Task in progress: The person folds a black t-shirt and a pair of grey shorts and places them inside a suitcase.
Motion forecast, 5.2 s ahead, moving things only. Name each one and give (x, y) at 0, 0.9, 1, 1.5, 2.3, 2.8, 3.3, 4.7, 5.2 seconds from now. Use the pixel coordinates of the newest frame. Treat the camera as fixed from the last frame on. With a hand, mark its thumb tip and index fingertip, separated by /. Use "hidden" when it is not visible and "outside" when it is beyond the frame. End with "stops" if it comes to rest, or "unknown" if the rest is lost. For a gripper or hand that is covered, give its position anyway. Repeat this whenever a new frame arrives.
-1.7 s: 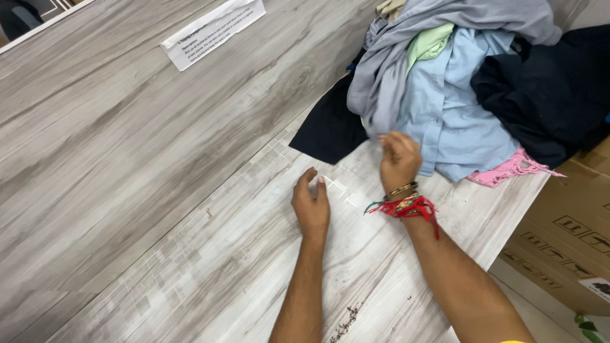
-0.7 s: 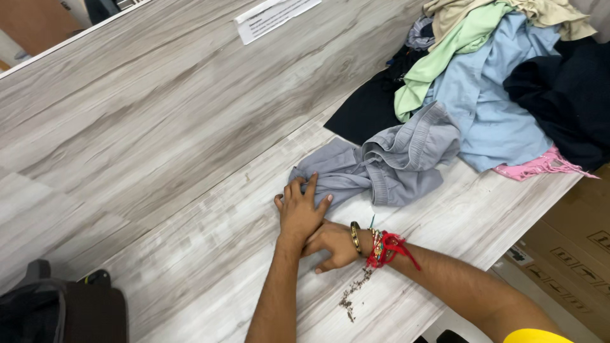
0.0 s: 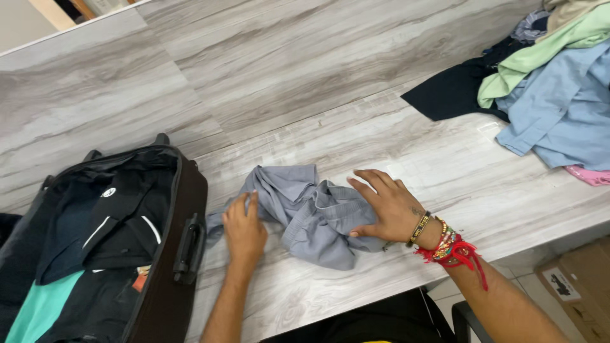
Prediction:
grey trousers: (303, 212) (305, 220) (307, 223) (298, 233) (336, 234) (330, 250) (324, 267) (315, 270) (329, 261)
left hand: (261, 217)/(259, 192) (275, 261)/(271, 256) (273, 259)/(266, 262) (237, 275)/(231, 264) (198, 240)/(165, 249) (191, 236)/(172, 247) (220, 249)/(198, 232) (292, 247)/(277, 234) (305, 205)/(299, 208)
right hand: (353, 232)/(350, 185) (418, 229)/(419, 220) (416, 229)/(417, 219) (422, 273)/(417, 249) (466, 161)/(490, 153) (473, 164)/(480, 164) (360, 249)/(364, 228) (311, 228)/(315, 216) (315, 201)/(313, 193)

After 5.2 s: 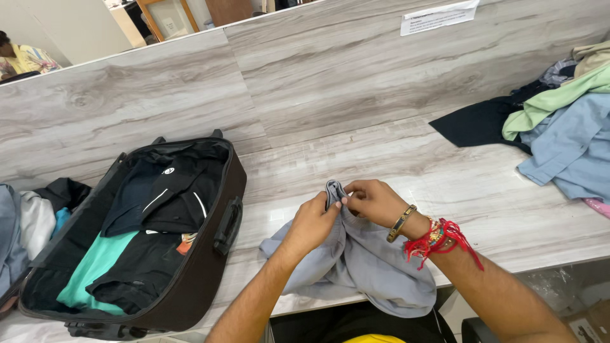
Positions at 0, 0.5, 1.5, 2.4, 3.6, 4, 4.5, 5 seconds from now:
grey trousers: (353, 255) (352, 256) (355, 249) (348, 236) (319, 218) (378, 214) (336, 201) (354, 228)
left hand: (338, 203)/(331, 207) (341, 199)/(330, 212) (338, 219)/(323, 220) (323, 251)/(318, 250) (266, 173)/(264, 165) (389, 267)/(401, 265) (276, 120)/(280, 116) (246, 285)/(256, 279)
right hand: (346, 202)/(345, 196) (362, 232)/(352, 214) (378, 229)/(384, 220) (330, 282)/(323, 259) (341, 166)/(344, 161) (444, 210)/(428, 207) (379, 141)/(368, 139) (449, 282)/(427, 276)

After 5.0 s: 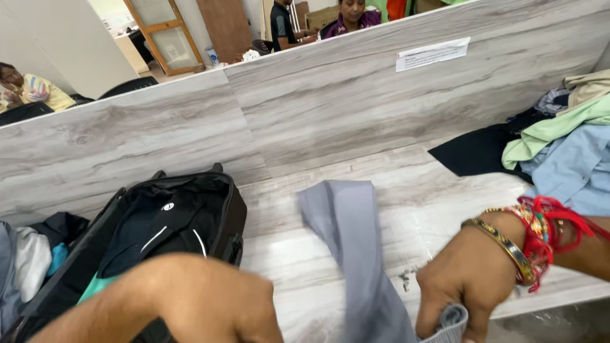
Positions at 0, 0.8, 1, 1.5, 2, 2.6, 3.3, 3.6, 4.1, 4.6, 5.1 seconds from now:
grey trousers: (362, 272) (354, 295) (345, 255) (356, 210) (360, 253) (352, 263) (371, 217) (366, 239) (384, 244) (406, 266) (381, 256)
left hand: (249, 341)/(260, 331) outside (278, 184)/(282, 180) (273, 212)/(274, 203) (310, 297)/(310, 286) (345, 232)/(343, 230) (176, 170)/(181, 171) (242, 198)/(222, 193) (345, 264)/(323, 230) (373, 265)/(367, 248) (501, 288)/(494, 260)
right hand: (467, 333)/(441, 322) outside (392, 183)/(376, 180) (364, 150)/(365, 160) (391, 209)/(398, 218) (367, 260)/(361, 252) (508, 180)/(506, 171) (405, 182)/(413, 167) (410, 282)/(404, 246) (523, 291)/(524, 271) (577, 306)/(574, 273)

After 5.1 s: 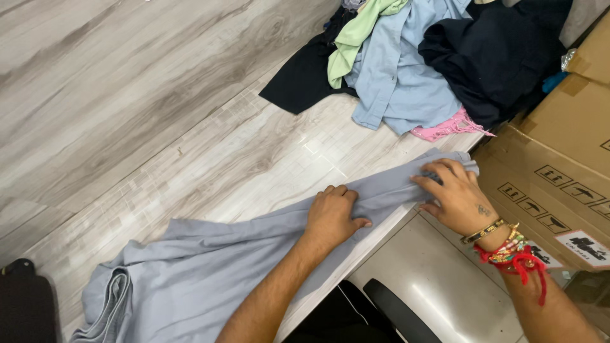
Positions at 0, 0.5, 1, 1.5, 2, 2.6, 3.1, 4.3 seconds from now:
grey trousers: (253, 257) (302, 236) (275, 211) (263, 235) (263, 236) (286, 236) (274, 238) (282, 221)
left hand: (368, 227)/(356, 201) (290, 222)/(273, 222) (214, 232)/(191, 215) (151, 290)/(108, 287) (136, 328)/(73, 322) (185, 319)/(166, 293) (148, 306)/(118, 312) (199, 203)/(190, 200)
right hand: (425, 210)/(415, 183) (398, 126)/(395, 119) (288, 146)/(286, 118) (302, 212)/(282, 185) (323, 175)/(322, 161) (215, 195)/(213, 185) (210, 196)/(209, 174) (285, 161)/(283, 153)

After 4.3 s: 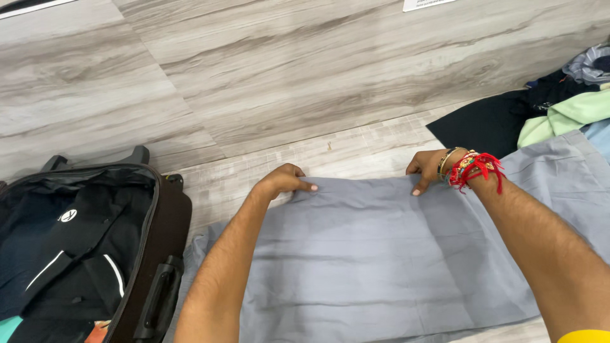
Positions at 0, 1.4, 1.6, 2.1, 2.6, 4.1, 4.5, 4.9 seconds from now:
grey trousers: (381, 252) (394, 252) (393, 247) (411, 248) (413, 240) (424, 237) (429, 241) (428, 246)
left hand: (314, 191)/(305, 182) (273, 225)/(283, 218) (266, 222)/(278, 214) (388, 207)/(381, 190) (381, 191)/(368, 179) (364, 192)/(372, 180) (451, 183)/(442, 158) (437, 186)/(441, 187)
right hand: (418, 197)/(416, 187) (474, 196)/(486, 181) (499, 189)/(509, 164) (523, 173)/(520, 152) (535, 173)/(536, 156) (535, 178)/(530, 156) (547, 173)/(537, 164) (571, 175)/(557, 171)

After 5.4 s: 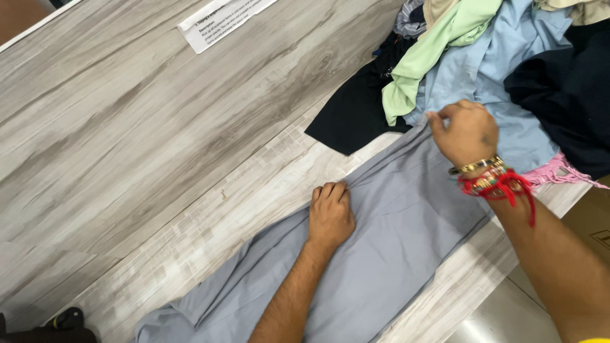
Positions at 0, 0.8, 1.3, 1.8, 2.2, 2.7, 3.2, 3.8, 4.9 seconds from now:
grey trousers: (367, 248) (398, 222) (391, 233) (295, 309) (259, 341) (306, 278) (282, 342) outside (325, 319)
left hand: (344, 203)/(346, 190) (428, 138)/(425, 125) (424, 133)/(425, 121) (207, 272)/(221, 257) (317, 313)/(312, 302) (376, 262)/(368, 250) outside outside outside
right hand: (428, 118)/(444, 121) (490, 184)/(534, 189) (515, 192)/(535, 193) outside (371, 261)/(400, 240) (434, 198)/(452, 185) (271, 339)/(274, 314) outside (314, 285)/(318, 257)

